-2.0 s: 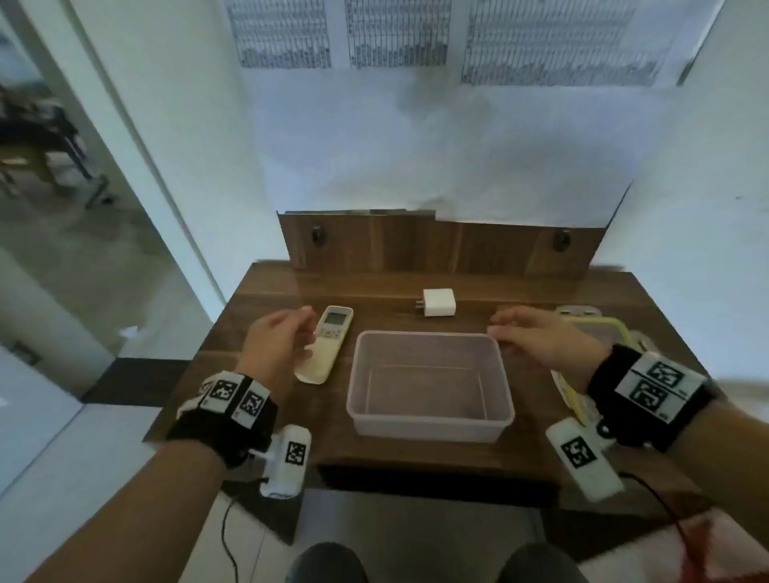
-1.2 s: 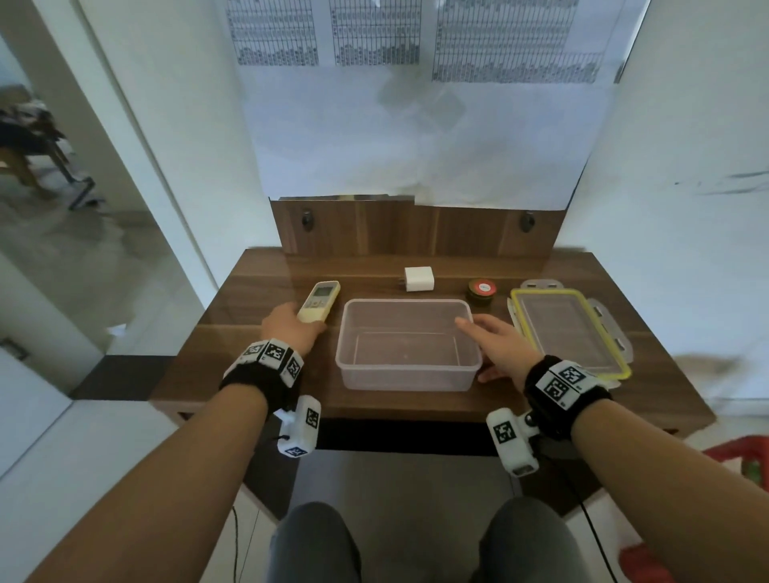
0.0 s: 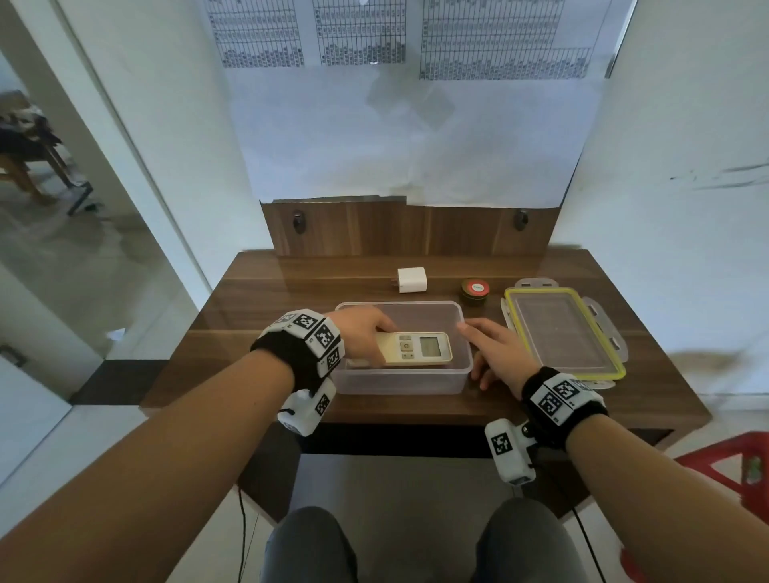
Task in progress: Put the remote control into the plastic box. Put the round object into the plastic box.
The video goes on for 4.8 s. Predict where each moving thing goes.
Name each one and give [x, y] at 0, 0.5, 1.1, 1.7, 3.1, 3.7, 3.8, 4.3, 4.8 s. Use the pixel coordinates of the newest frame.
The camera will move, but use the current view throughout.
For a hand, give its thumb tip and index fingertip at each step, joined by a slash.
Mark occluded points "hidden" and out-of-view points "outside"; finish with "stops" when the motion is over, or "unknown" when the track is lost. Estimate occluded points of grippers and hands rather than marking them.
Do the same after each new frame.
cream remote control: [404, 349] [408, 364] [404, 370] stops
small round object with red top: [476, 291] [476, 291] [476, 291] [476, 291] [365, 336] [365, 342] stops
left hand: [383, 361]/[399, 335] [388, 383]/[406, 354] [328, 310]/[317, 293] [331, 324]/[326, 310] [327, 330]/[339, 325] [330, 330]/[337, 326] [329, 331]/[335, 326] [329, 331]/[336, 329] [330, 332]/[339, 338]
right hand: [457, 322]/[455, 321] [458, 324]/[456, 321] [459, 321]/[454, 324] [472, 284]/[473, 264] [360, 349]/[335, 334] [365, 346]/[355, 340] [382, 337]/[377, 341] [434, 354]/[403, 360] [433, 300]/[417, 300]

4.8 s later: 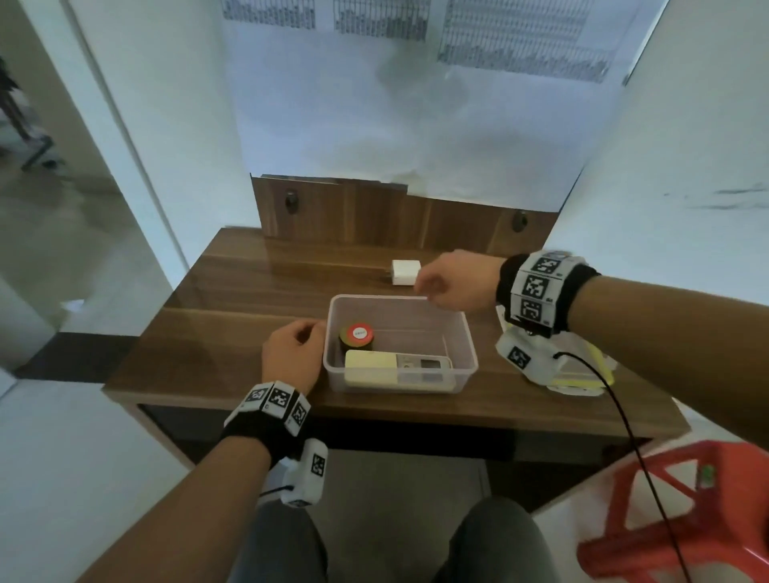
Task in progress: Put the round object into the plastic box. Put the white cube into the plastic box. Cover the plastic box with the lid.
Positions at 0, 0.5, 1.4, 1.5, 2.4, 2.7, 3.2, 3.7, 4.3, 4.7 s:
white cube charger: [406, 272] [406, 272] [427, 266] [422, 261] [403, 337] [410, 339] stops
clear lid with yellow rim: [559, 351] [559, 351] [559, 351] [559, 351] [559, 351] [559, 351] [555, 342] [545, 266] [398, 317] [402, 323]
left hand: [321, 322]/[331, 329] [299, 314]/[306, 318] [300, 315]/[309, 319] [301, 315]/[308, 319] [310, 297]/[317, 311] [314, 304]/[318, 311] [349, 308]/[339, 290] [337, 300]/[345, 299] [314, 291]/[310, 277] [330, 305]/[321, 301]
right hand: [434, 296]/[417, 295] [425, 269]/[409, 255] [429, 269]/[410, 255] [422, 267]/[404, 254] [405, 340]/[378, 314] [486, 289]/[484, 275] [523, 388]/[527, 357] [626, 246]/[606, 247] [460, 283]/[456, 291] [461, 313]/[464, 298]

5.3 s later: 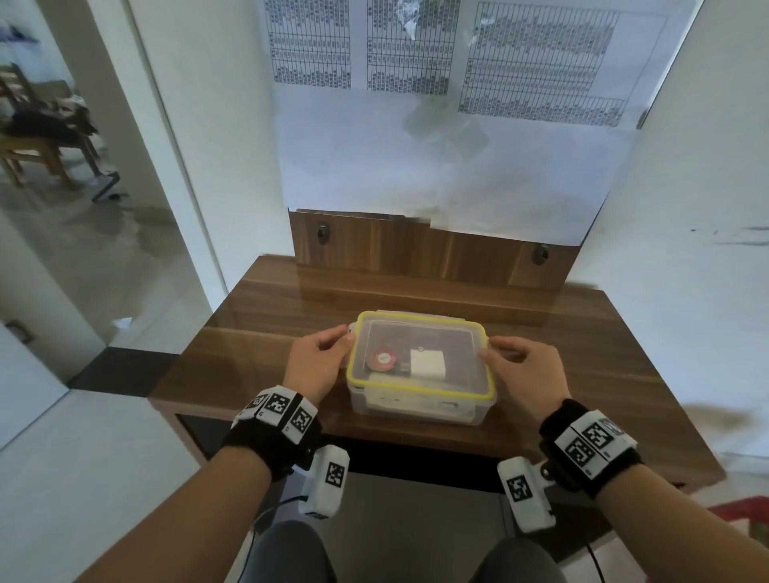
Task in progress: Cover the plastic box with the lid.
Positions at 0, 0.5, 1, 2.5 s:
left hand: [352, 334]/[347, 325] [355, 335]/[348, 328] [358, 335]/[367, 345] [370, 341]/[369, 328]
right hand: [483, 348]/[488, 338] [487, 352]/[492, 342] [488, 353]/[490, 345] [473, 361]/[481, 344]

